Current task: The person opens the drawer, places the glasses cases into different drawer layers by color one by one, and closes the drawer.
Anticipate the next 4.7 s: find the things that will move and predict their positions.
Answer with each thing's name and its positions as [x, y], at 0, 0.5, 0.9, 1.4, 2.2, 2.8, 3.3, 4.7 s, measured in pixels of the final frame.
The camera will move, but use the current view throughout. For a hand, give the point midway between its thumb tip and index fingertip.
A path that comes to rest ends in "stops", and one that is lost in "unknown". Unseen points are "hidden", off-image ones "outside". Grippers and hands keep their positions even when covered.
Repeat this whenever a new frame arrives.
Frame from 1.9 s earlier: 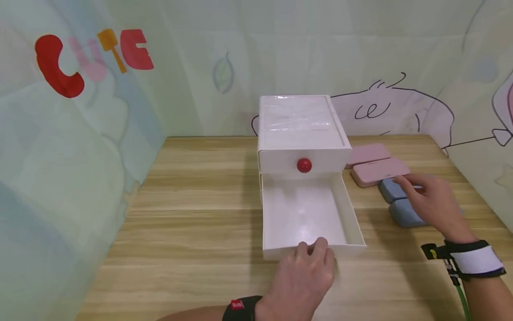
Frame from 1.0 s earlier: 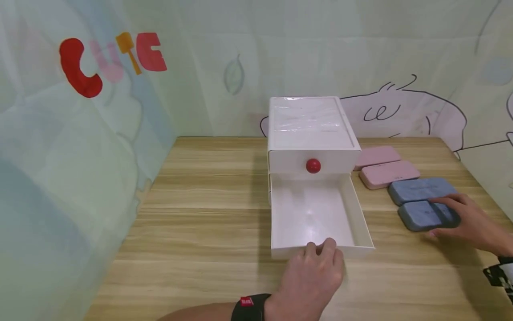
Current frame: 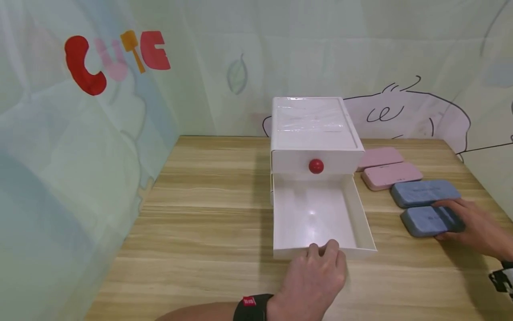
blue glasses case: [434, 220] [434, 220] [433, 219] [436, 216] [434, 210] [430, 207] [426, 203] [408, 196]
right hand: [422, 221] [421, 222] [420, 221] [422, 217] [419, 212] [413, 210] [409, 206] [393, 199]

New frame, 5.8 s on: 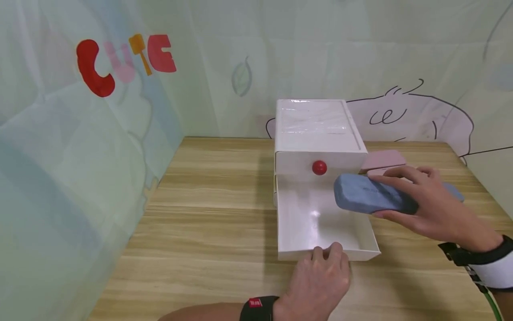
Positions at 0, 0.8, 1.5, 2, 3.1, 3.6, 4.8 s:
blue glasses case: [377, 195] [348, 195] [327, 199] [322, 200] [319, 202] [318, 201] [316, 188]
right hand: [364, 199] [335, 199] [314, 200] [308, 204] [304, 206] [307, 207] [307, 194]

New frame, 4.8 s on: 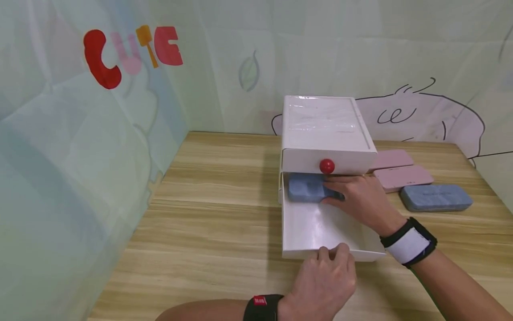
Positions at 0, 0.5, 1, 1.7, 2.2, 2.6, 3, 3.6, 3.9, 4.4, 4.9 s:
right hand: [312, 192] [314, 192] [339, 190] [368, 189] [394, 187] [397, 190] [401, 195] [410, 199] [411, 199] [408, 200] [406, 194]

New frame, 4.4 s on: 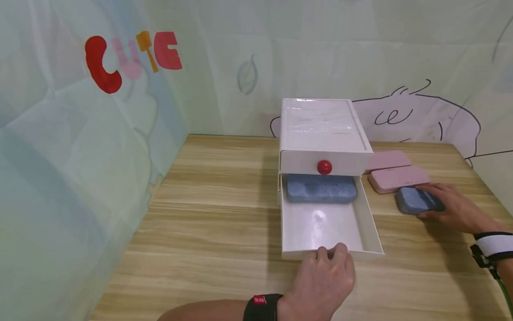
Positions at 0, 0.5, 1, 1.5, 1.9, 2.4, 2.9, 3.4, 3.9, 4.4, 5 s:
blue glasses case: [430, 201] [429, 195] [426, 191] [413, 191] [405, 192] [387, 198] [362, 203] [344, 205] [329, 212] [328, 219] [327, 225]
right hand: [405, 200] [404, 194] [401, 191] [389, 191] [380, 194] [360, 199] [337, 205] [319, 208] [305, 215] [302, 220] [302, 226]

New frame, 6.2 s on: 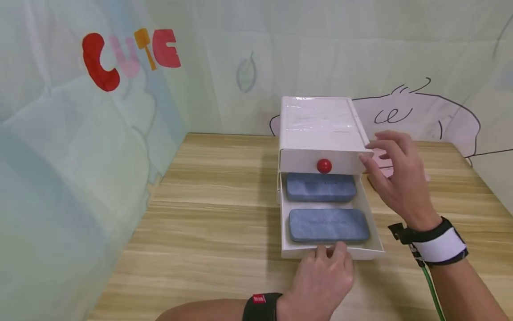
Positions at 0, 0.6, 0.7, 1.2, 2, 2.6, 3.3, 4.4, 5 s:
white plastic drawer with red knob: [328, 217] [327, 215] [327, 213] [327, 212] [327, 210] [326, 206] [325, 200] [323, 193] [323, 191]
left hand: [327, 254] [326, 253] [324, 252] [326, 252] [326, 250] [323, 243] [320, 237] [314, 225] [312, 216]

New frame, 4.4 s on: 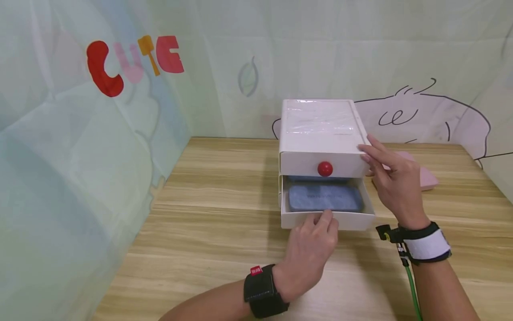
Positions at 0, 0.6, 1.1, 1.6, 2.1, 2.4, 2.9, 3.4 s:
white plastic drawer with red knob: [325, 196] [324, 194] [324, 192] [322, 191] [322, 191] [321, 190] [321, 188] [321, 185]
left hand: [315, 228] [314, 219] [314, 212] [313, 206] [311, 200] [311, 197] [308, 195] [308, 193]

